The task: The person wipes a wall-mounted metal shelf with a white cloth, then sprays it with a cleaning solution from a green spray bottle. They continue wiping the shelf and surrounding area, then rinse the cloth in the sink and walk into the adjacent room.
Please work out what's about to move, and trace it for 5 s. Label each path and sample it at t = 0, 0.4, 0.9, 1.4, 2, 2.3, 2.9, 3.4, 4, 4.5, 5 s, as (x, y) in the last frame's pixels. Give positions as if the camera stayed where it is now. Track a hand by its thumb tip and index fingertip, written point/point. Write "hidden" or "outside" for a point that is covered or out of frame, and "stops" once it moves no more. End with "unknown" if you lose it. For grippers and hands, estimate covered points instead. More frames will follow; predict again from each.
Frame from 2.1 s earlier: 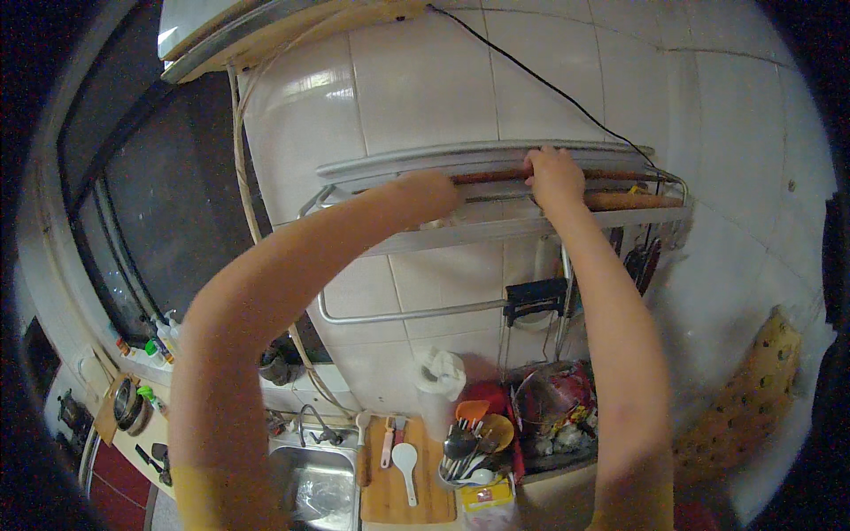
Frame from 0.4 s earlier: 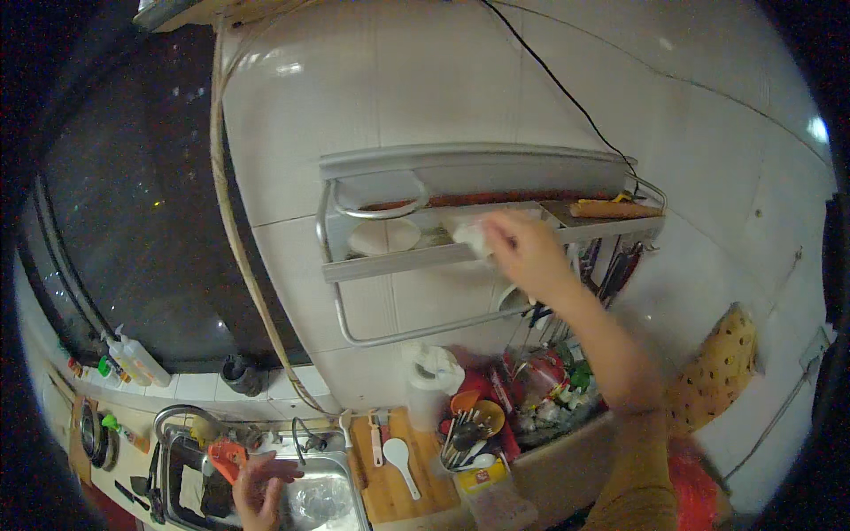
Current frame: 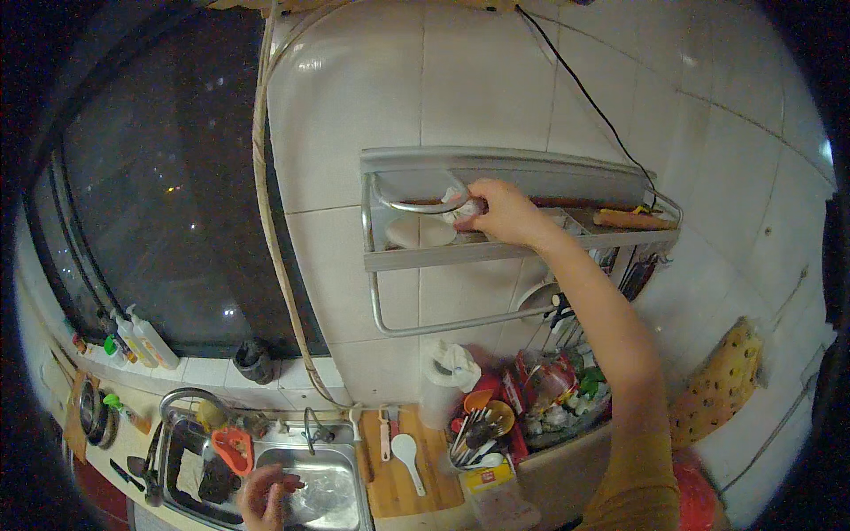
crumpled white cloth: (458, 207) (555, 185) (489, 474) (420, 514) (384, 504) (377, 483) hidden hidden (381, 481) (384, 478) (390, 479)
short wooden rolling pin: (632, 220) (632, 220) (632, 220) (632, 220) (618, 217) (633, 168) (604, 193) (621, 218) (634, 224) stops
red and yellow plastic clips: (643, 210) (643, 210) (643, 210) (643, 210) (643, 210) (643, 210) (643, 210) (643, 210) (643, 210) (611, 211) (612, 208)
left hand: (279, 486)/(271, 469) (272, 493)/(267, 478) (333, 515)/(336, 503) (413, 515)/(413, 494) (377, 496)/(384, 489) (371, 478)/(376, 473) (378, 471)/(385, 470) stops
right hand: (466, 213)/(467, 199) (556, 176)/(551, 177) (489, 456)/(487, 457) (441, 507)/(433, 493) (628, 224)/(616, 207) (629, 182)/(622, 160) (614, 203)/(596, 186) (628, 224)/(616, 211) (613, 198)/(603, 193) (628, 219)/(619, 206) (623, 219)/(608, 197)

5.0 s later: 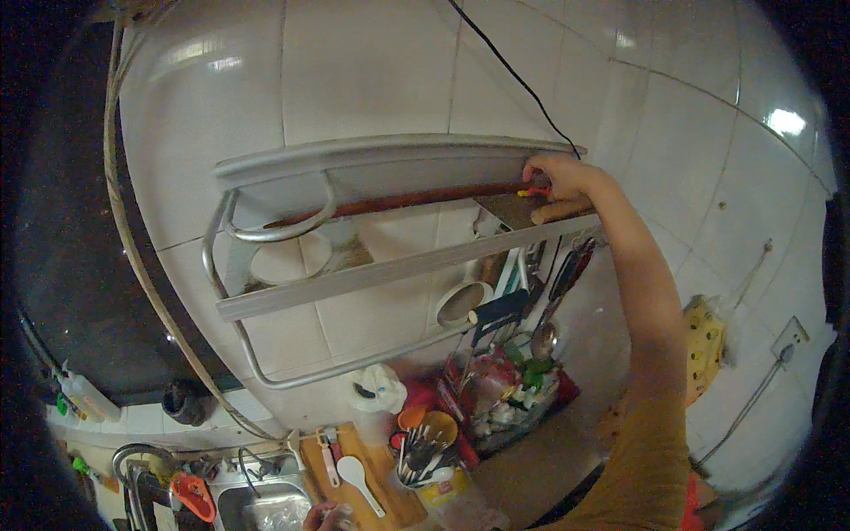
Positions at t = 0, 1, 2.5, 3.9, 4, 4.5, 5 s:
crumpled white cloth: (340, 515) (340, 522) outside outside outside outside outside
short wooden rolling pin: (566, 208) (566, 208) (566, 208) (566, 208) (566, 208) (574, 206) (588, 384)
long dark wooden stick: (432, 196) (430, 191) (463, 485) (475, 478) stops
red and yellow plastic clips: (535, 192) (539, 175) (540, 471) (525, 489) stops
left hand: (330, 512)/(337, 508) (333, 516)/(342, 513) outside outside outside outside (331, 516)/(337, 512)
right hand: (548, 203)/(530, 179) (539, 183)/(529, 167) (519, 457)/(511, 455) (594, 193)/(571, 177) (577, 197)/(553, 178) (567, 219)/(557, 200) (656, 380)/(663, 365)

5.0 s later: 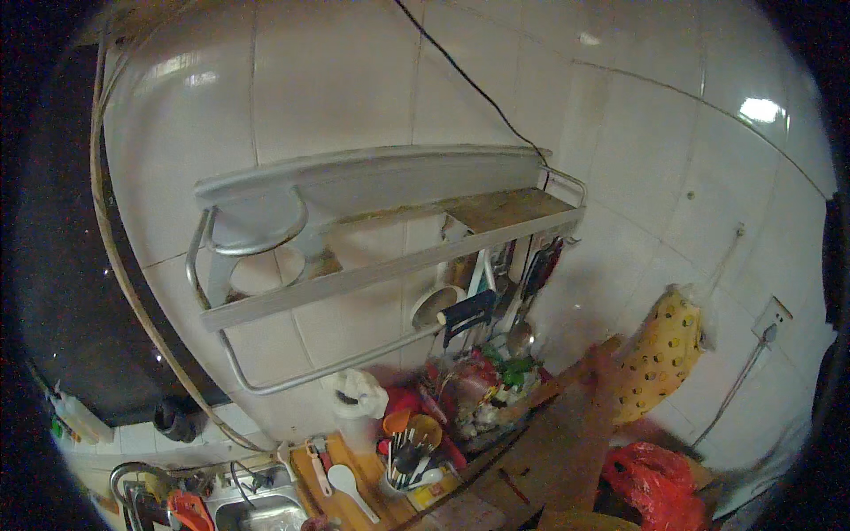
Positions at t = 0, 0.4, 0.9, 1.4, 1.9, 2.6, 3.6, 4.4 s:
short wooden rolling pin: (563, 380) (507, 450) (467, 463) (472, 473) (477, 477) (485, 482) stops
spray bottle with green trigger: hidden hidden hidden hidden hidden hidden outside (406, 291)
left hand: (324, 523)/(330, 519) outside outside outside unknown
right hand: (631, 371)/(638, 356) (513, 435)/(525, 424) (463, 471)/(467, 457) (471, 475)/(466, 461) outside outside (592, 454)/(605, 417) (618, 354)/(622, 331)

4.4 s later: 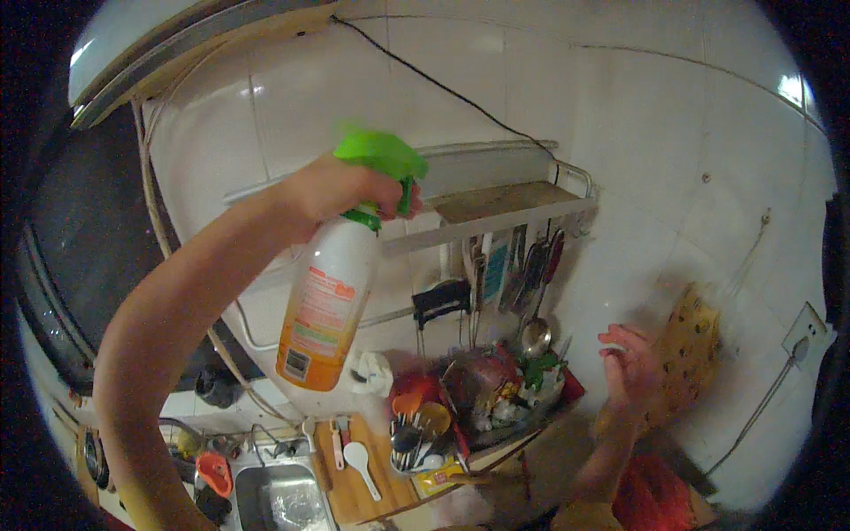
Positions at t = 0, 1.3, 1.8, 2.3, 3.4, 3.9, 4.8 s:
spray bottle with green trigger: (337, 272) (410, 265) (444, 248) (459, 236) (479, 220) (471, 227) (340, 268)
left hand: (390, 209)/(410, 195) (460, 191)/(459, 188) (509, 186)/(504, 182) (511, 177)/(516, 173) (514, 154)/(516, 151) (507, 160)/(513, 162) (398, 200)/(406, 200)
right hand: (606, 357)/(612, 332) (605, 386)/(614, 367) (616, 387)/(625, 368) (611, 389)/(618, 371) (608, 394)/(611, 381) (602, 397)/(604, 383) (590, 401)/(588, 388)

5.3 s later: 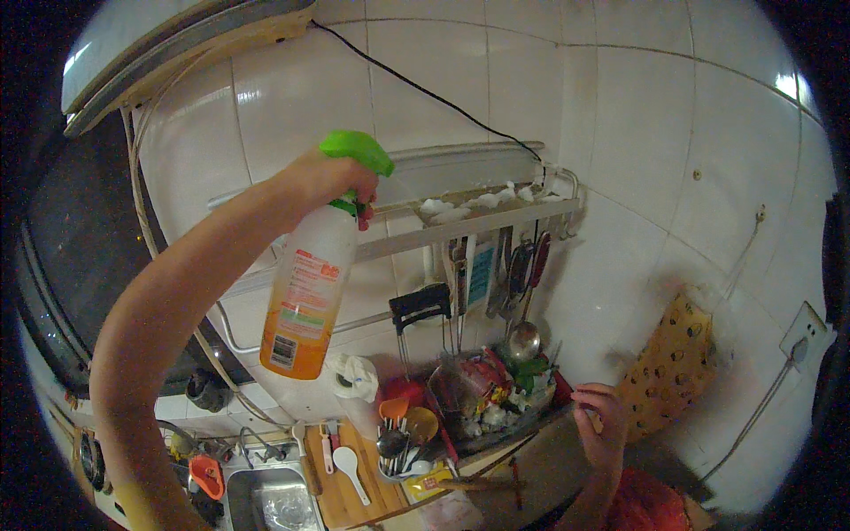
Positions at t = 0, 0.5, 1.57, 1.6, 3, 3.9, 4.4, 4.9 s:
spray bottle with green trigger: (316, 265) (297, 269) (261, 293) (257, 293) (418, 258) (350, 279) (345, 283) (401, 259)
left hand: (369, 195)/(377, 190) (345, 196)/(346, 193) (307, 222)/(307, 218) (302, 222)/(302, 219) (467, 193)/(465, 196) (407, 211)/(409, 210) (392, 212)/(391, 213) (452, 182)/(450, 182)

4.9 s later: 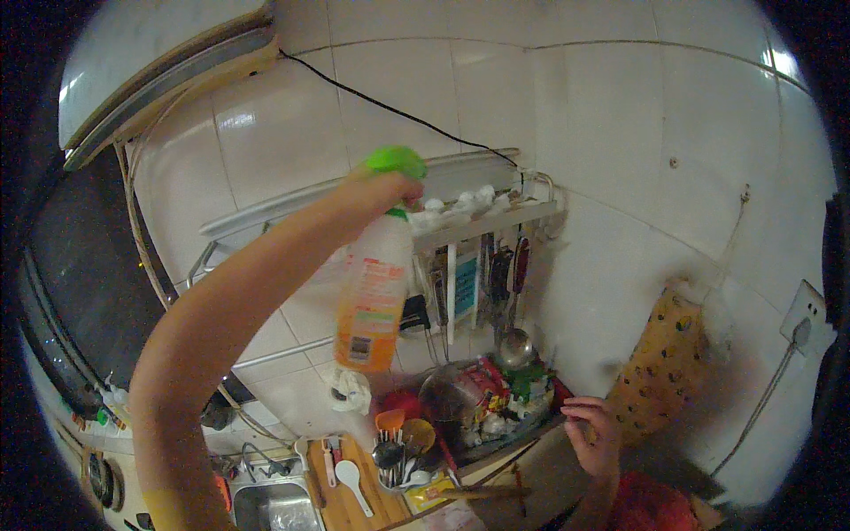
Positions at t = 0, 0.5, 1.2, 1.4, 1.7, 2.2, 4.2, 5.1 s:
spray bottle with green trigger: (376, 271) (458, 254) (324, 375) outside hidden hidden hidden hidden
left hand: (420, 192)/(420, 193) (490, 187)/(486, 190) (366, 304)/(372, 275) (325, 495)/(324, 464) outside unknown
right hand: (574, 424)/(573, 413) (586, 428)/(585, 414) (541, 444)/(538, 434) (474, 474)/(465, 463) outside unknown

